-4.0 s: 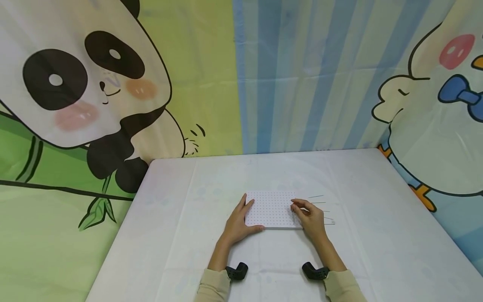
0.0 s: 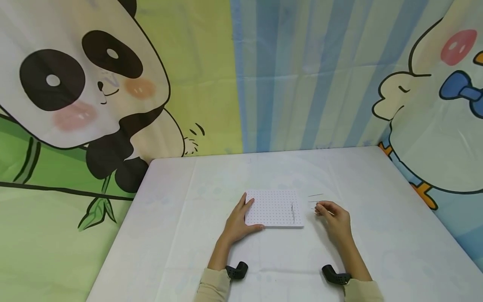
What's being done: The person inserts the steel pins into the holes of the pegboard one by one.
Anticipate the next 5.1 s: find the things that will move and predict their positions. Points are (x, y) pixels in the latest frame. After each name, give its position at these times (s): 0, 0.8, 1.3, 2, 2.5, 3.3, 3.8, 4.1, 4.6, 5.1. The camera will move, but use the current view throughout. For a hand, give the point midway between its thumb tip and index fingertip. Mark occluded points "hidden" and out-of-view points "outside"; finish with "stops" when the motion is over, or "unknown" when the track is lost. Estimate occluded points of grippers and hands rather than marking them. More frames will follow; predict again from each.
thin steel pin: (317, 209) (293, 206) stops
right hand: (316, 206) (294, 202) (291, 203) (291, 205) (299, 201) (322, 212) stops

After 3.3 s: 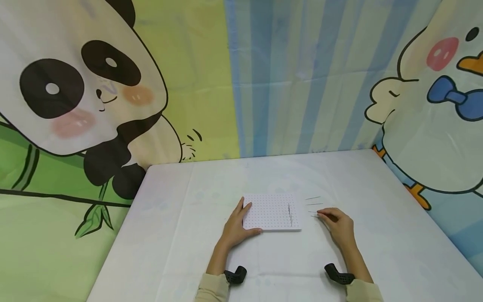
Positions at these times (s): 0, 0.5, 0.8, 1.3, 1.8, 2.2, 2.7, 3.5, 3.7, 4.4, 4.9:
thin steel pin: (315, 216) (318, 217) (318, 217) (318, 216) (318, 215) (313, 209) (292, 204) stops
right hand: (318, 214) (317, 216) (316, 218) (315, 217) (316, 217) (311, 208) (295, 199) (288, 202) (288, 203) (287, 205) (293, 201)

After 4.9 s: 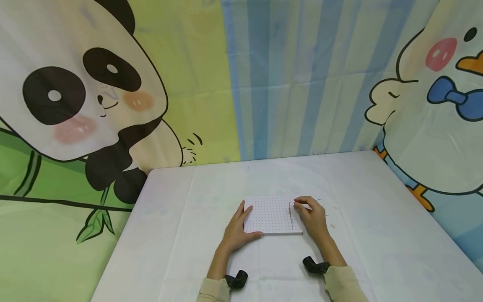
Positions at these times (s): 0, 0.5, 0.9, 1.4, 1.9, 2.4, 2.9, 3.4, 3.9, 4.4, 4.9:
thin steel pin: (318, 214) (318, 214) (318, 214) (316, 213) (316, 212) (315, 212) (316, 212) (315, 210) (311, 200) (282, 201) (273, 208)
right hand: (294, 204) (314, 202) (314, 211) (313, 214) (313, 214) (313, 214) (312, 214) (314, 211) (311, 196) (295, 197) (294, 195)

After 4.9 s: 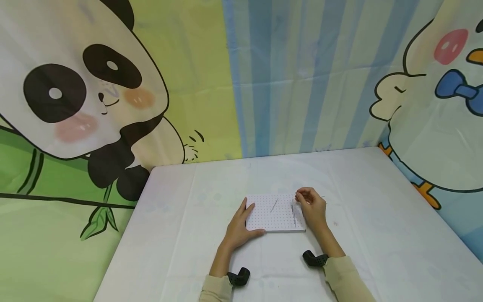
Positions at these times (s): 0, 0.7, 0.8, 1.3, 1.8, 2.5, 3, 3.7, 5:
thin steel pin: (275, 206) (275, 206) (275, 206) (275, 207) (274, 208) (281, 202) (292, 199) (289, 200) (292, 196)
right hand: (296, 193) (281, 191) (280, 194) (277, 201) (277, 201) (286, 196) (296, 194) (289, 197) (293, 194)

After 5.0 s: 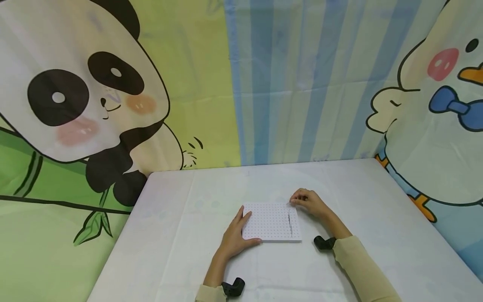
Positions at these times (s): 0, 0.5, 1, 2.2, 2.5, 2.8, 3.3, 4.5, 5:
right hand: (290, 202) (294, 203) (294, 204) (295, 203) (289, 207) (289, 208) (287, 210) (310, 205) (310, 213)

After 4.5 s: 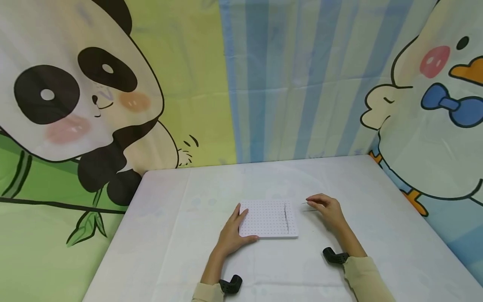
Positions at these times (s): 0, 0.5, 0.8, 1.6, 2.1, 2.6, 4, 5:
thin steel pin: (309, 211) (308, 209) (309, 210) (306, 203) (294, 195) (284, 204) stops
right hand: (306, 202) (306, 210) (305, 211) (306, 203) (294, 193) (286, 198) (283, 203) (304, 191)

